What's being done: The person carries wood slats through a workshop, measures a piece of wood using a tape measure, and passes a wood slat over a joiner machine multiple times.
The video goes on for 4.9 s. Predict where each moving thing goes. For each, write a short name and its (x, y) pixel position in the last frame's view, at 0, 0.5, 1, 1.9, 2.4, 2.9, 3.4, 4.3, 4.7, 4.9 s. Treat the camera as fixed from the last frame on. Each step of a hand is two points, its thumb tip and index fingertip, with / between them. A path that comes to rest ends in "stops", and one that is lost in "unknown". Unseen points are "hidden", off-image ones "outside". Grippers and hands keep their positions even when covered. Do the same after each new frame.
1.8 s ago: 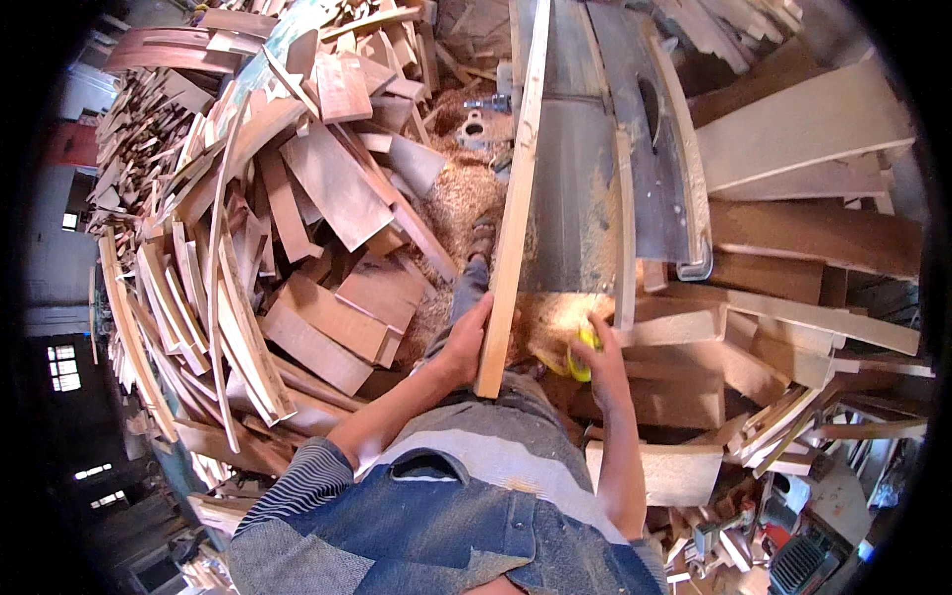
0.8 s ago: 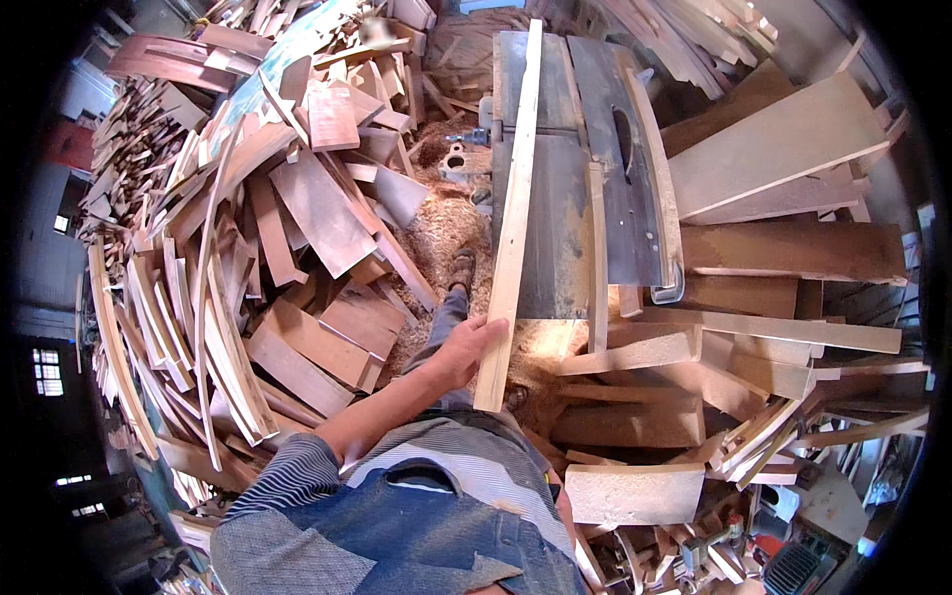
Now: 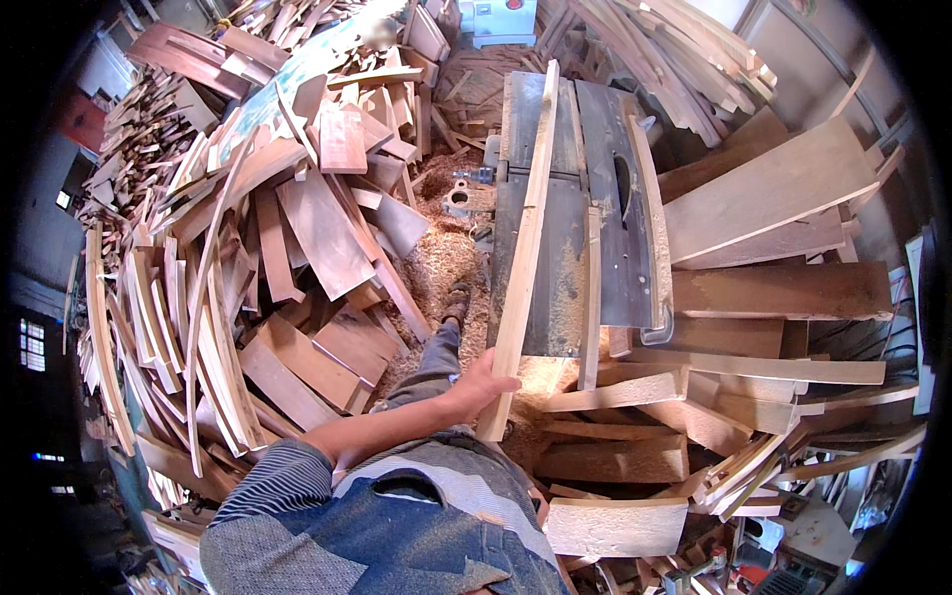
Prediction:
long pale wood slat: (528, 238) (537, 238) (534, 242) (523, 236) (547, 243) (569, 288) (538, 300) (516, 294) (526, 307) (527, 309)
left hand: (521, 383)/(516, 358) (533, 377)/(527, 362) (507, 335)/(529, 365) (492, 336)/(519, 370) (533, 374)/(541, 388) (550, 348)/(563, 357) (538, 269)/(545, 285) (510, 275)/(525, 293) (527, 304)/(531, 311) (531, 314)/(533, 316)
right hand: (523, 482)/(528, 478) (522, 485)/(523, 484) (528, 491)/(526, 492) (538, 439)/(536, 435) (527, 432)/(526, 422) (562, 505)/(557, 493) (504, 530)/(517, 524) (477, 523)/(476, 518) (499, 535)/(482, 530) (501, 538)/(481, 535)

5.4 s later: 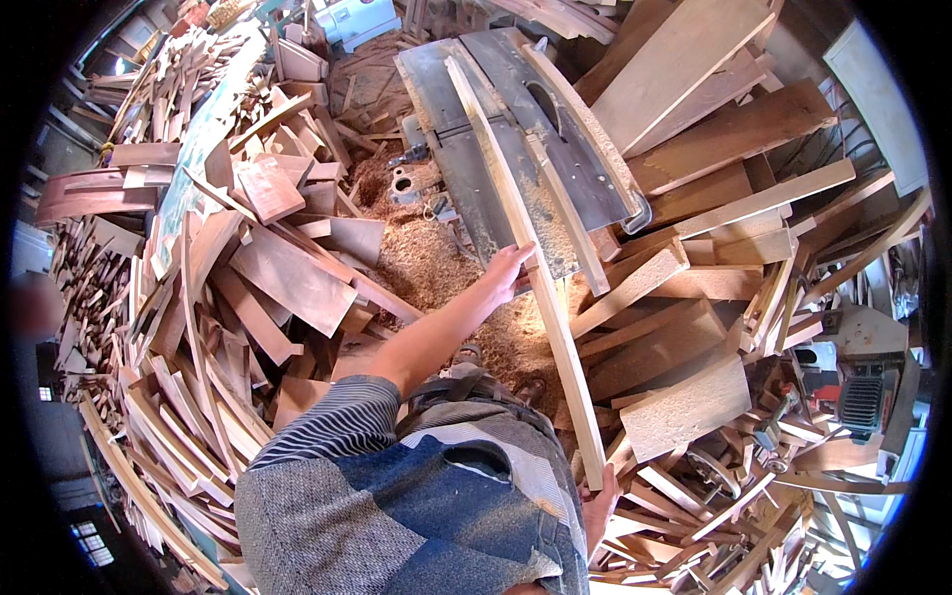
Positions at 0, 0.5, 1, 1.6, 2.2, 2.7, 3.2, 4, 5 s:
long pale wood slat: (530, 250) (520, 248) (533, 247) (537, 294) (545, 295) (536, 279) (516, 238) (499, 195) (479, 148)
left hand: (533, 246)/(535, 250) (519, 215)/(516, 224) (565, 292)/(560, 289) (577, 367)/(566, 360) (570, 302)/(549, 282) (553, 272)/(534, 252) (526, 212)/(508, 194) (485, 144)/(471, 129) (463, 94)/(460, 90)
right hand: (612, 467)/(598, 472) (587, 475)/(593, 467) (587, 467)/(597, 456) (606, 497)/(613, 492) (611, 488)/(616, 482) (608, 479)/(610, 468) (586, 438)/(594, 419) (558, 352)/(569, 329) (534, 286)/(525, 248)

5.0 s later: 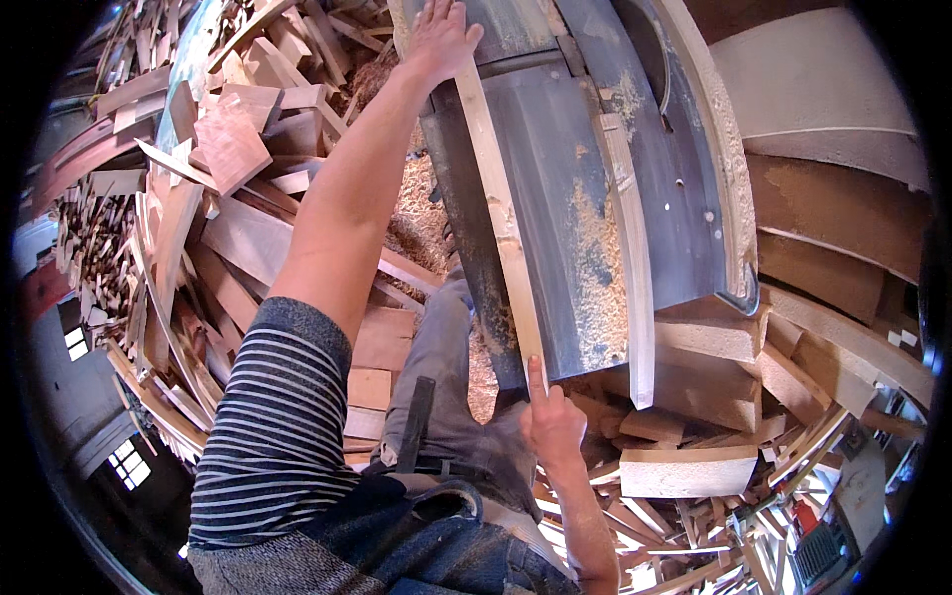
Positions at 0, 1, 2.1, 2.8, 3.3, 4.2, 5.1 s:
long pale wood slat: (488, 156) (459, 98) outside outside (509, 259) (558, 387) (552, 378)
left hand: (472, 21)/(466, 10) (412, 416)/(402, 413) (425, 420)/(420, 415) (361, 354)/(354, 347) (501, 395)/(519, 388) (574, 454)/(579, 437) (553, 435)/(572, 433)
right hand: (537, 409)/(539, 358) (499, 224)/(495, 147) (461, 22)/outside (469, 35)/outside (567, 457)/(552, 440) (570, 527)/(573, 508) (561, 526)/(566, 507)

